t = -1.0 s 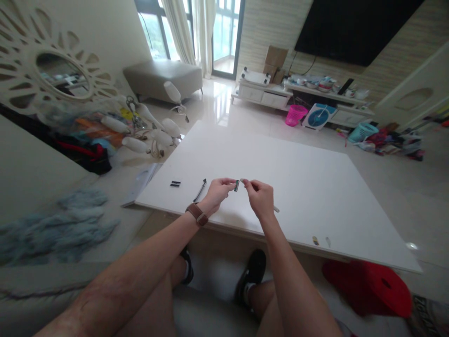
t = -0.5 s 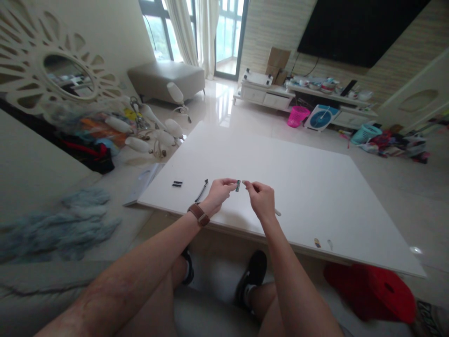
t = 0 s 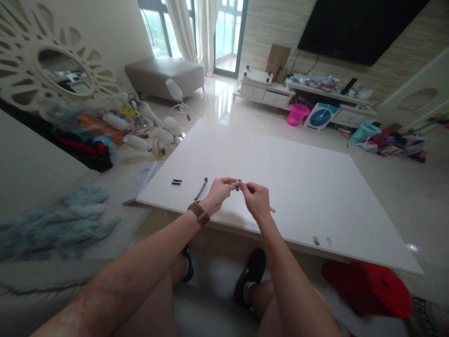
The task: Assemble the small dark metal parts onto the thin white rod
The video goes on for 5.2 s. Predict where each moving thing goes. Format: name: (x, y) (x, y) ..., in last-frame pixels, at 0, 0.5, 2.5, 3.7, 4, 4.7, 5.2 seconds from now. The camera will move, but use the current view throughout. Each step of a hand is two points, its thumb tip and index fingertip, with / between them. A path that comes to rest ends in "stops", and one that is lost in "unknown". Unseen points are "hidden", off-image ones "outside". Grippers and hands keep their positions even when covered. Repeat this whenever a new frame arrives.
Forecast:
thin white rod with gray brush tip: (256, 195) (259, 195) (219, 217) (269, 195) (273, 198) (272, 187) (307, 206)
small dark razor cartridge with green strip: (238, 185) (239, 185) hidden (241, 186) (243, 188) (258, 182) (289, 191)
left hand: (240, 185)/(240, 183) (240, 184)/(239, 182) (244, 207)/(234, 205) (244, 186)/(244, 186) (246, 189)/(246, 188) (233, 183)/(237, 181) (221, 177)/(221, 162)
right hand: (243, 181)/(243, 193) (243, 182)/(243, 194) (202, 223)/(201, 211) (252, 182)/(253, 193) (258, 183)/(259, 195) (262, 179)/(262, 182) (294, 189)/(296, 191)

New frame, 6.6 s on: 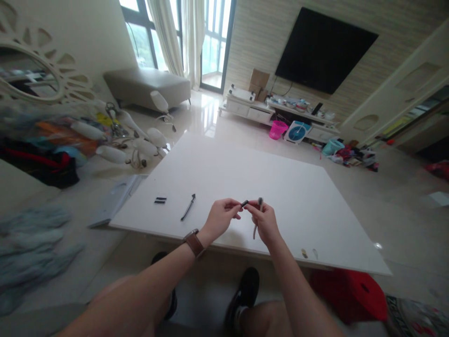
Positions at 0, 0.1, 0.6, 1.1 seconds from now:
thin white rod with gray brush tip: (257, 219) (254, 218) (256, 222) (246, 226)
left hand: (243, 205)/(244, 207) (242, 205)/(243, 207) (242, 209)/(244, 212) (223, 236)/(229, 231)
right hand: (246, 205)/(247, 203) (244, 204)/(245, 203) (241, 205)/(242, 203) (237, 208)/(239, 204)

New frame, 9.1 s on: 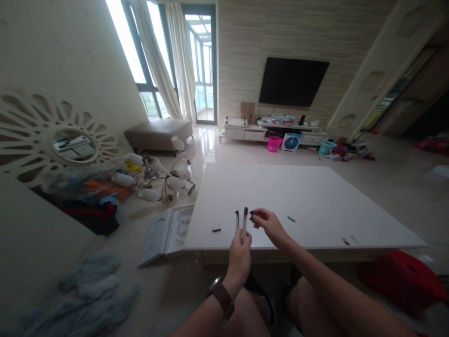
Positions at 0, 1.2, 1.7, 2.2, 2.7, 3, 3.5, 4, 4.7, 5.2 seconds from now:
thin white rod with gray brush tip: hidden (241, 231) (248, 234) (276, 228) (274, 221) (271, 228) (268, 233) (271, 231) (269, 236) (271, 230)
small dark razor cartridge: (253, 216) (251, 239) (259, 247) (267, 255) (262, 248) (252, 238) stops
right hand: (250, 217)/(249, 216) (254, 240)/(248, 240) (249, 234)/(249, 232) (279, 207)/(273, 212) (267, 217)/(265, 222) (264, 221)/(260, 230) (258, 230)/(261, 237) (257, 232)/(259, 238) (257, 231)/(259, 237) (259, 229)/(262, 236)

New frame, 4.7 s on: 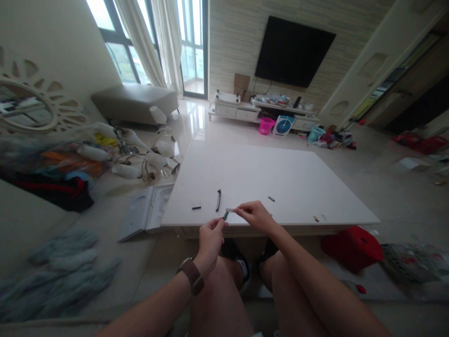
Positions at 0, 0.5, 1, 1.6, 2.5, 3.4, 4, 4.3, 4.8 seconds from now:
right hand: (234, 208)/(236, 214) (236, 206)/(239, 213) (229, 218)/(234, 220) (229, 215)/(231, 217) (235, 214)/(238, 221) (235, 214)/(240, 219) (236, 212)/(241, 217) (236, 210)/(242, 215) (231, 216)/(237, 222)

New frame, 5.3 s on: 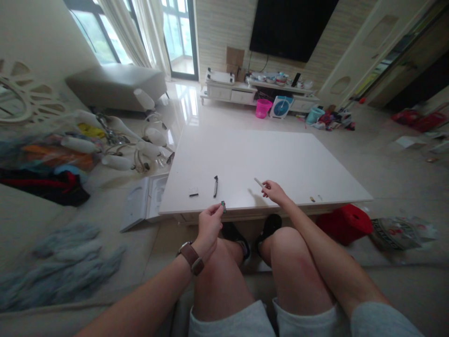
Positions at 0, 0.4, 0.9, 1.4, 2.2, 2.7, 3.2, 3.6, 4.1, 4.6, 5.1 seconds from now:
thin white rod with gray brush tip: (265, 187) (280, 195) (263, 204) (268, 197) (256, 195) (251, 207) (269, 205) (255, 222) (267, 202) (260, 232) (260, 197)
right hand: (262, 187)/(261, 188) (280, 199)/(280, 199) (262, 207)/(264, 206) (264, 195)/(267, 198) (253, 195)/(257, 196) (255, 211)/(255, 209) (266, 206)/(272, 208) (258, 223)/(258, 222) (265, 202)/(268, 206) (264, 234)/(264, 232) (259, 197)/(258, 197)

